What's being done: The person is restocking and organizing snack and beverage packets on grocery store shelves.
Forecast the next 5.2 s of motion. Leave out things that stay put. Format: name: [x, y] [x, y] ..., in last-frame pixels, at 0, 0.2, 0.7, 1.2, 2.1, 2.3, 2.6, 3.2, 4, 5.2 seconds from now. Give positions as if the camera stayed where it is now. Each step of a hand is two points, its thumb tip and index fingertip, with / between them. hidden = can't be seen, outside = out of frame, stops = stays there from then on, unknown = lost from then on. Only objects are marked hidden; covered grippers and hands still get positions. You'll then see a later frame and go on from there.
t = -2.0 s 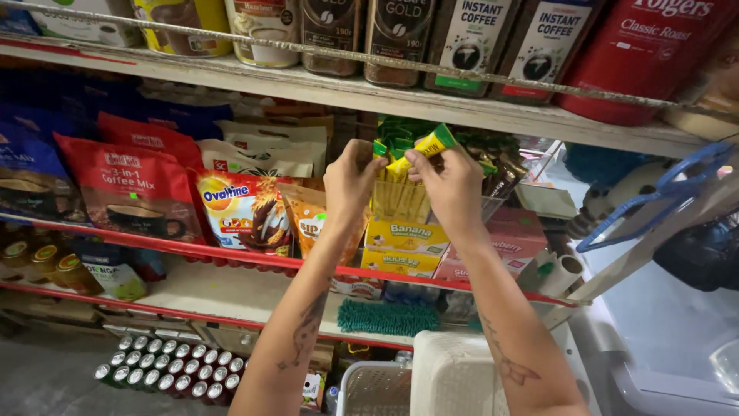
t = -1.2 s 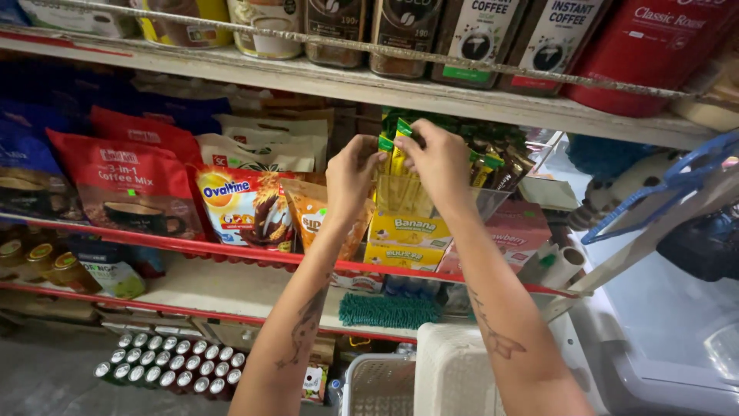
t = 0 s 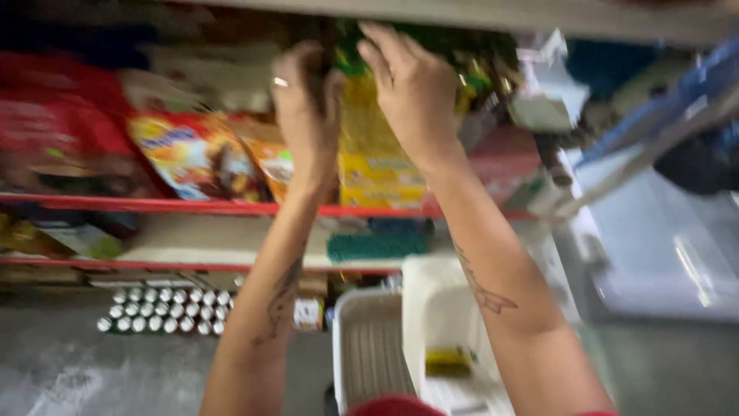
yellow stick packet with green end: hidden hidden [442, 355] [445, 363] [455, 243] [479, 175] [465, 73] [455, 59] [405, 59] [396, 82]
left hand: [332, 72]/[314, 52] [411, 205]/[406, 197] [440, 391]/[434, 392] [441, 376]/[441, 374] [439, 266]/[432, 267] [420, 192]/[419, 166] [392, 79]/[397, 68] [386, 73]/[383, 68] [383, 71]/[383, 58] [384, 62]/[378, 56]
right hand: [363, 49]/[365, 30] [427, 190]/[431, 184] [471, 358]/[457, 342] [450, 370]/[449, 362] [450, 255]/[450, 232] [468, 187]/[472, 175] [459, 75]/[477, 64] [449, 58]/[464, 48] [402, 62]/[416, 40] [409, 76]/[399, 66]

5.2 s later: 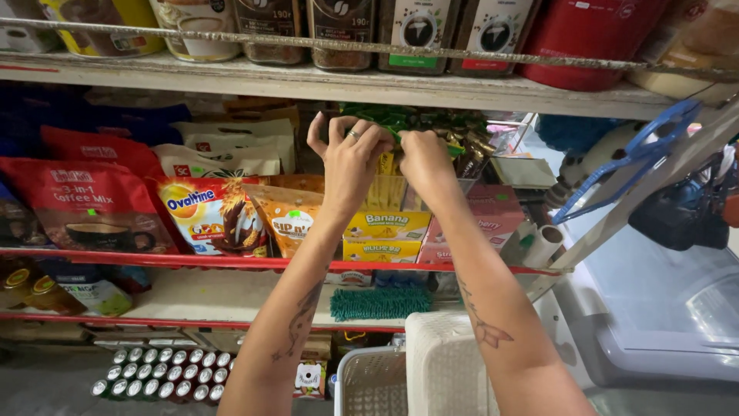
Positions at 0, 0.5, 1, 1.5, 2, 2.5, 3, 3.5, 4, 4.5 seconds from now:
yellow stick packet: hidden hidden hidden hidden hidden outside outside [486, 351] [515, 282] [494, 162]
left hand: [388, 141]/[383, 136] [386, 142]/[385, 137] [388, 141]/[386, 137] [387, 143]/[383, 143] [460, 331]/[452, 320] outside outside [478, 373]/[477, 380] [478, 295]/[473, 280] [440, 161]/[450, 152]
right hand: [409, 151]/[400, 143] [405, 144]/[408, 140] [408, 147]/[400, 144] [400, 134]/[405, 134] [479, 313]/[476, 304] outside outside [507, 364]/[509, 353] [506, 291]/[501, 284] [490, 162]/[502, 151]

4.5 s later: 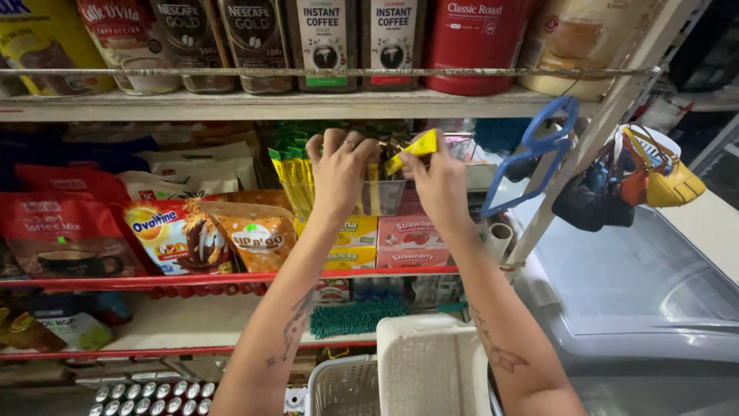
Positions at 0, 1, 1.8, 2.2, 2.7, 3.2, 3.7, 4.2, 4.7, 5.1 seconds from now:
yellow stick packet: [410, 153] [384, 145] [381, 157] [380, 163] [380, 169] [382, 169] [384, 168] [379, 177] stops
left hand: [366, 157]/[372, 148] [373, 153]/[372, 133] [377, 144]/[380, 135] [373, 150]/[380, 139] [370, 149]/[381, 137] [376, 158]/[376, 150] [378, 153]/[379, 149] [384, 148]/[380, 141] [399, 164]/[406, 136] [462, 318]/[450, 304]
right hand: [405, 153]/[416, 143] [387, 153]/[391, 143] [387, 168]/[390, 164] [388, 169]/[393, 169] [387, 173]/[396, 172] [387, 175]/[397, 169] [385, 173]/[395, 172] [393, 179]/[399, 176] [418, 211]/[425, 181] [470, 399]/[462, 388]

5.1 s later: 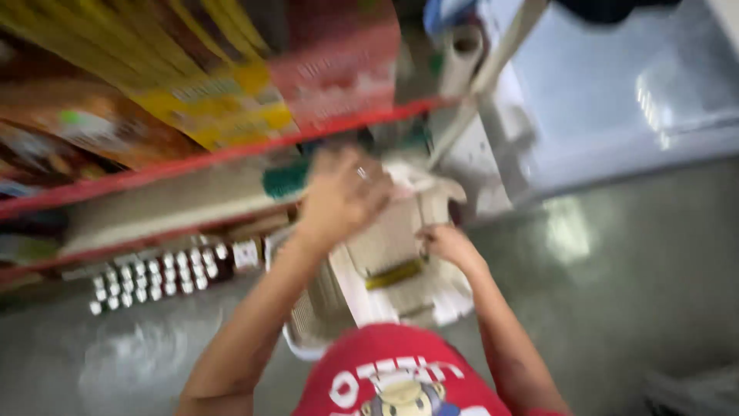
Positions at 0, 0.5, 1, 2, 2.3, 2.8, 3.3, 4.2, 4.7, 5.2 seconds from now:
dark brown stick packets: [395, 277] [393, 286] [406, 272] [346, 35] outside outside outside outside outside outside
left hand: [399, 190]/[381, 176] [379, 300]/[383, 297] [395, 267]/[386, 268] [217, 81]/[201, 28] outside outside outside outside outside outside
right hand: [425, 244]/[418, 235] [416, 276]/[410, 265] [423, 265]/[422, 261] [380, 19]/[392, 23] outside outside outside outside outside outside

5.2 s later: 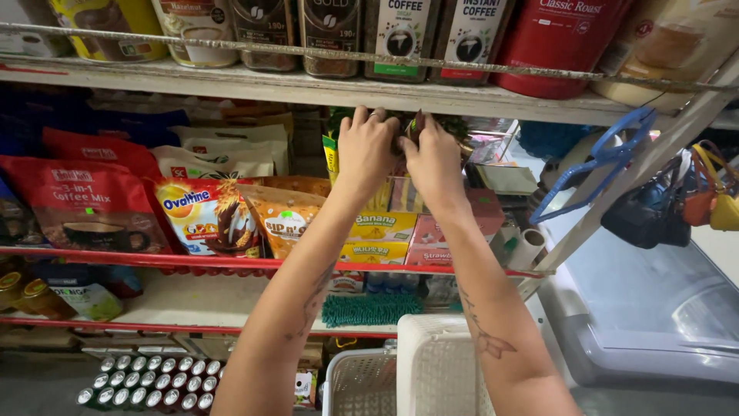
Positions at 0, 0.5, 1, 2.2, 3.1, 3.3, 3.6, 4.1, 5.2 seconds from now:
dark brown stick packets: [412, 131] [428, 136] [469, 142] [515, 142] [489, 137] [498, 137] [526, 130] [473, 149] [472, 110]
left hand: [399, 146]/[391, 134] [397, 144]/[396, 141] [402, 140]/[408, 126] [474, 162]/[472, 152] [462, 166]/[475, 155] [461, 162]/[465, 138] [452, 162]/[446, 138] [439, 160]/[435, 150] [405, 178]/[416, 163]
right hand: [400, 141]/[419, 115] [419, 134]/[433, 126] [461, 138]/[470, 135] [515, 131]/[524, 126] [484, 142]/[484, 135] [493, 141]/[494, 135] [521, 131]/[523, 127] [465, 149]/[479, 137] [468, 107]/[475, 101]

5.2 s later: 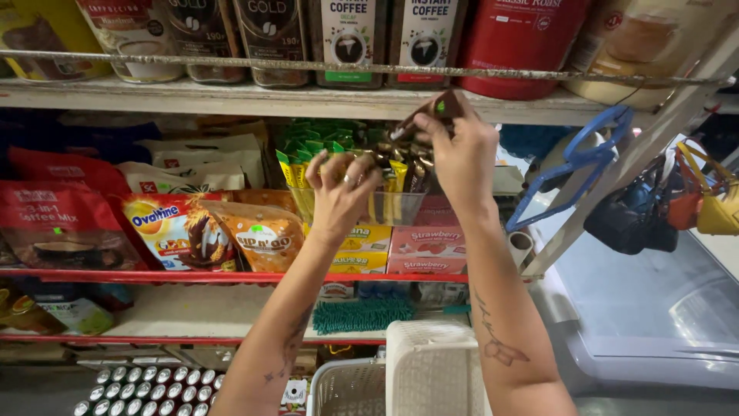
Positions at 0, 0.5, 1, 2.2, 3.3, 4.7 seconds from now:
dark brown stick packets: [424, 118] [397, 132] [385, 133] [386, 138] [387, 143] hidden
left hand: [368, 188]/[377, 172] [377, 183]/[378, 162] [388, 138]/[379, 122] [374, 142]/[370, 132] [373, 141]/[363, 132] [386, 178]/[376, 134]
right hand: [419, 115]/[426, 108] [390, 134]/[398, 110] [392, 142]/[395, 126] [402, 152]/[393, 146] [401, 153]/[392, 149] [394, 158]/[405, 156]

